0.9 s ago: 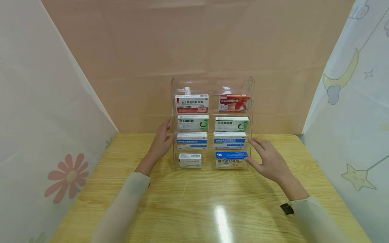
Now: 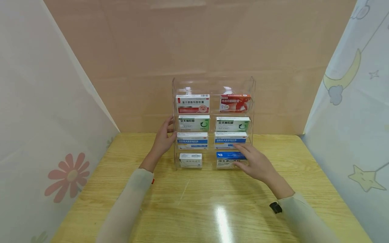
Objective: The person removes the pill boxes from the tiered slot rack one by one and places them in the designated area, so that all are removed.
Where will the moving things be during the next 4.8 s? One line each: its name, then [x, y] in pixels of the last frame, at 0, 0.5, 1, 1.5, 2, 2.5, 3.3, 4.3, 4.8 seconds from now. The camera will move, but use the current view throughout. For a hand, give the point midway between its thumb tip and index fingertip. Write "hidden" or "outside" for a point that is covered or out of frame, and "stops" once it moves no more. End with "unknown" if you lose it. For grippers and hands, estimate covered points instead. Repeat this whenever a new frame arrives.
blue, white and orange vitamin D box: [232, 160] [231, 160] [231, 161] [230, 158] [229, 156] [229, 159] [227, 169] [229, 188] [228, 187]
right hand: [237, 156] [232, 159] [232, 159] [233, 156] [233, 155] [233, 160] [232, 170] [230, 179] [230, 179]

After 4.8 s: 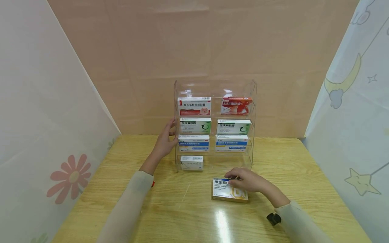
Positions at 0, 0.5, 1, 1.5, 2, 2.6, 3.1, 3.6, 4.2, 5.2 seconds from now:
small white pill box: [192, 163] [192, 163] [192, 163] [192, 163] [191, 163] [191, 163] [192, 161] [193, 158] [189, 172] [189, 189]
right hand: [231, 182] [222, 172] [208, 164] [198, 162] [195, 162] [195, 163] [196, 162] [197, 160] [192, 171] [192, 184]

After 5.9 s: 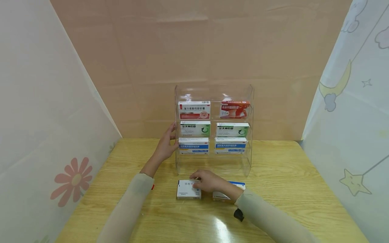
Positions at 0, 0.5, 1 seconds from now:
right hand: [193, 185] [203, 174] [219, 158]

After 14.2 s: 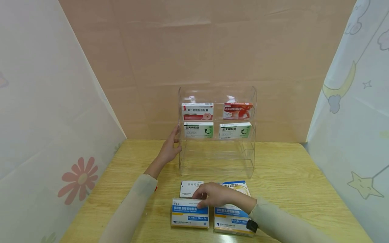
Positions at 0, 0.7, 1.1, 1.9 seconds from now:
right hand: [197, 207] [199, 203] [206, 191] [228, 145]

